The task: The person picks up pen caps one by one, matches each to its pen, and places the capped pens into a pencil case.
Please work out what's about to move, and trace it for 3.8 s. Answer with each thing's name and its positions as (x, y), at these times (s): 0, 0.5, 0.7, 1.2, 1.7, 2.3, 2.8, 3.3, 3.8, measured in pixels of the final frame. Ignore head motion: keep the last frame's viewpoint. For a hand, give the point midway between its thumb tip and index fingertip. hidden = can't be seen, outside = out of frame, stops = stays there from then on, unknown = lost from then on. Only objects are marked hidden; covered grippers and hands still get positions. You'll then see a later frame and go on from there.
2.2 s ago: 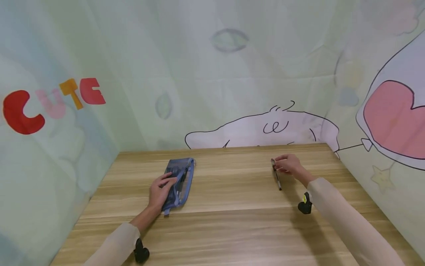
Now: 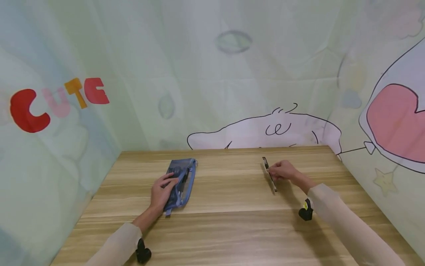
black capped pen: (270, 174) (236, 176) (221, 178) (198, 183) (189, 183) (186, 182) stops
right hand: (259, 172) (227, 172) (213, 175) (191, 178) (183, 175) (180, 177) (181, 177) (179, 177) (186, 176)

